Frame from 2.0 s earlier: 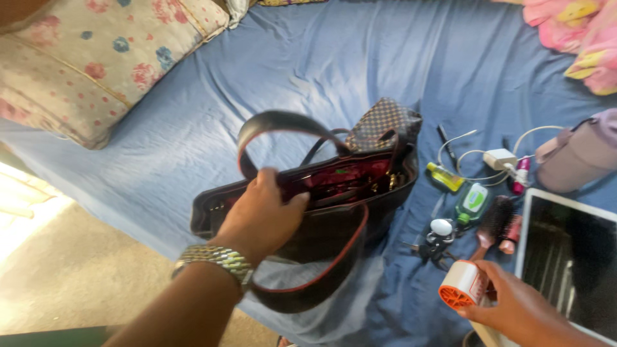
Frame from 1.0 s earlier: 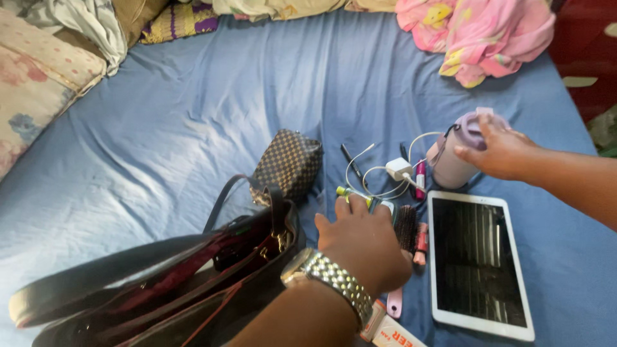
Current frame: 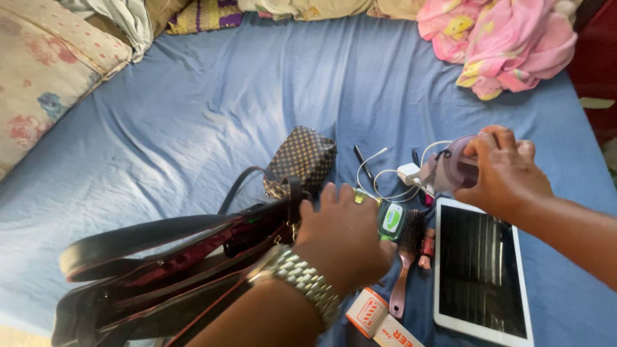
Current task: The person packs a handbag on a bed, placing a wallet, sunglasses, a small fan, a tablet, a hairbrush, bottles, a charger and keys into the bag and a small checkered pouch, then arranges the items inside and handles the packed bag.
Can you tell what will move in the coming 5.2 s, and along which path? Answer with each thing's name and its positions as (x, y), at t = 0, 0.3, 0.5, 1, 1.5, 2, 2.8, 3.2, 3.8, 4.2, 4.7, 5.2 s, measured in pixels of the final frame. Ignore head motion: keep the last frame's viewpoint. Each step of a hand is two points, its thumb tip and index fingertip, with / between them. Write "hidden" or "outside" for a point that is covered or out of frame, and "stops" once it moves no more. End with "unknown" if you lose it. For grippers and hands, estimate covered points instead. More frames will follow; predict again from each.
black handbag with red lining: (183, 284) (183, 284) (201, 289) (202, 321) (205, 314) (247, 273) (221, 287) (225, 274) (237, 271) (234, 270) (212, 289) (233, 280)
lilac tumbler with lid: (455, 169) (438, 180) (407, 187) (230, 276) (184, 282) (206, 270) (195, 263) (180, 287) (179, 286) (189, 278) hidden hidden
left hand: (392, 251)/(366, 213) (338, 257)/(305, 240) (263, 259)/(235, 260) (218, 317)/(209, 311) (188, 320)/(194, 306) (150, 283)/(126, 277) (135, 263)/(136, 262) (151, 242)/(155, 249) (152, 235)/(151, 244) (148, 233)/(157, 238) (155, 246)/(151, 232) (187, 292)/(186, 266)
right hand: (461, 198)/(474, 149) (453, 202)/(474, 136) (437, 205)/(460, 110) (287, 268)/(317, 195) (218, 310)/(228, 250) (219, 273)/(242, 231) (190, 278)/(203, 258) (165, 240)/(176, 253) (180, 252)/(189, 259) (185, 267)/(192, 258) (204, 258)/(217, 267) (264, 231)/(287, 223)

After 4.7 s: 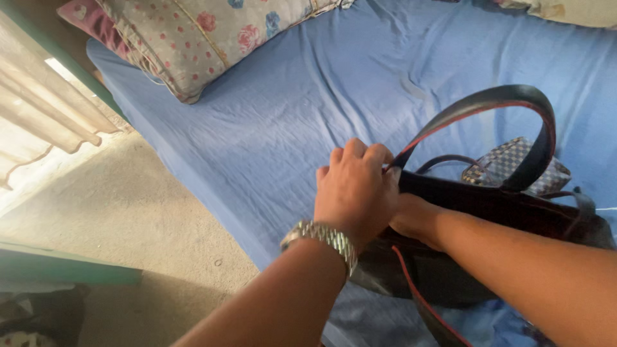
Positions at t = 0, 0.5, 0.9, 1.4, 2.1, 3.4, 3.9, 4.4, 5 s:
black handbag with red lining: (472, 241) (454, 240) (452, 242) (421, 236) (413, 227) (402, 231) (410, 231) (409, 229) (410, 222)
white and orange handheld fan: outside outside outside outside outside (444, 219) (405, 207) (380, 199) (367, 186)
left hand: (397, 173)/(390, 159) (392, 228)/(382, 204) (391, 227)/(382, 199) (527, 269)/(508, 266) (571, 312)/(543, 269) (413, 283)/(406, 243) (414, 292)/(386, 248) (412, 282)/(384, 243) (408, 274)/(382, 243)
right hand: (371, 203)/(369, 217) (408, 204)/(426, 206) (388, 217)/(378, 219) (586, 249)/(551, 246) outside (431, 200)/(430, 215) (374, 218)/(386, 231) (378, 218)/(378, 203) (396, 206)/(379, 194)

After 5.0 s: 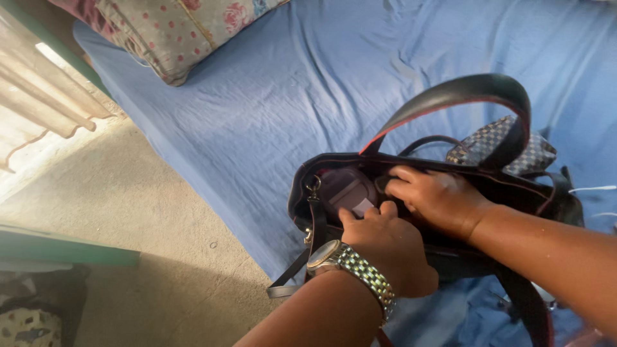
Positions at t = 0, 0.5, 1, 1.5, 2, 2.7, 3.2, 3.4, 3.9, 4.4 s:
black handbag with red lining: (429, 222) (440, 226) (447, 232) outside stops
left hand: (427, 276)/(399, 242) (425, 271)/(398, 235) (439, 277)/(412, 244) outside/(602, 299) outside outside outside outside outside outside
right hand: (414, 204)/(396, 192) (455, 216)/(443, 205) (549, 263)/(547, 239) outside/(599, 341) outside outside outside outside outside outside

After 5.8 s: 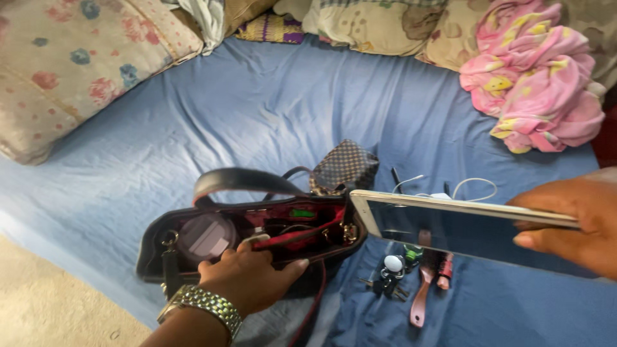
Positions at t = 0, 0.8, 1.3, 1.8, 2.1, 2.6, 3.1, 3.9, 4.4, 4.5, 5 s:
black handbag with red lining: (255, 236) (255, 258) (264, 263) (257, 262) (257, 264) (262, 262) (264, 274) (270, 254) (272, 265) (255, 274) (271, 256)
white tablet: (472, 231) (304, 253) (277, 285) (242, 309) (248, 298) (263, 282) (266, 320) hidden hidden hidden hidden
left hand: (304, 265)/(271, 267) (248, 282)/(255, 268) (229, 292)/(242, 273) (239, 261)/(239, 261) (236, 257)/(235, 253) (241, 255)/(235, 249) (247, 234)/(241, 232) (243, 238)/(233, 238) (342, 258)/(332, 257) (355, 265)/(342, 264) (301, 205)/(274, 219)
right hand: (512, 243)/(505, 230) (373, 260)/(357, 255) (355, 282)/(349, 282) (282, 319)/(282, 315) (253, 311)/(248, 292) (296, 298)/(291, 288) (277, 323)/(280, 308) (294, 264)/(324, 268) (338, 254)/(331, 250) (348, 253)/(336, 250) (350, 276)/(338, 241)

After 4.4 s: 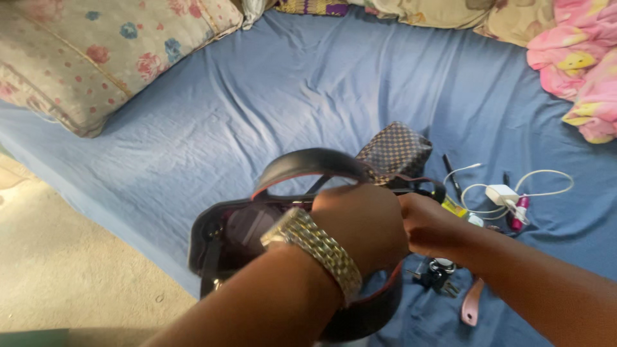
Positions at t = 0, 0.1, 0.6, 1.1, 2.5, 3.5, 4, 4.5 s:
black handbag with red lining: (313, 241) (296, 250) (312, 232) (315, 222) (388, 247) stops
small checkered pouch: (393, 154) (393, 154) (393, 154) (393, 154) (393, 154) (407, 150) (388, 154) (402, 146)
left hand: (390, 237)/(377, 235) (405, 244)/(389, 243) (350, 180)/(319, 195) (358, 69)/(337, 86) (428, 325)/(384, 309) (454, 179)/(424, 173) (384, 171)/(374, 174) (391, 153)/(381, 161)
right hand: (379, 232)/(371, 228) (391, 231)/(377, 228) (391, 254)/(377, 219) (371, 238)/(393, 238) (401, 201)/(400, 214) (480, 242)/(474, 249) (471, 254)/(468, 262) (471, 258)/(468, 265)

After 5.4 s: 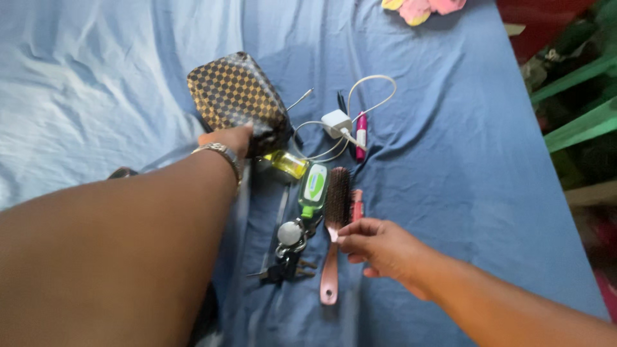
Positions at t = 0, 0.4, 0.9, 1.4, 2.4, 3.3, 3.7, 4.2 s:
small checkered pouch: (239, 103) (241, 109) (276, 209) (295, 233) (259, 220) (257, 215) (258, 203) (264, 213)
green sanitizer bottle: (313, 189) (313, 189) (313, 189) (313, 189) (313, 189) (329, 172) (266, 221) (280, 211)
pink hairbrush: (335, 233) (335, 233) (335, 233) (335, 233) (372, 239) (380, 288) stops
left hand: (249, 126)/(219, 139) (244, 119)/(227, 127) (328, 257)/(294, 221) (306, 278)/(303, 258) (277, 284)/(282, 267) (276, 269)/(293, 233) (277, 271)/(271, 262) (279, 273)/(294, 233)
right hand: (338, 237)/(338, 239) (334, 230)/(332, 234) (304, 217)/(298, 212) (313, 233)/(318, 188) (363, 256)/(358, 228) (326, 191)/(334, 165) (269, 235)/(253, 207) (396, 197)/(401, 186)

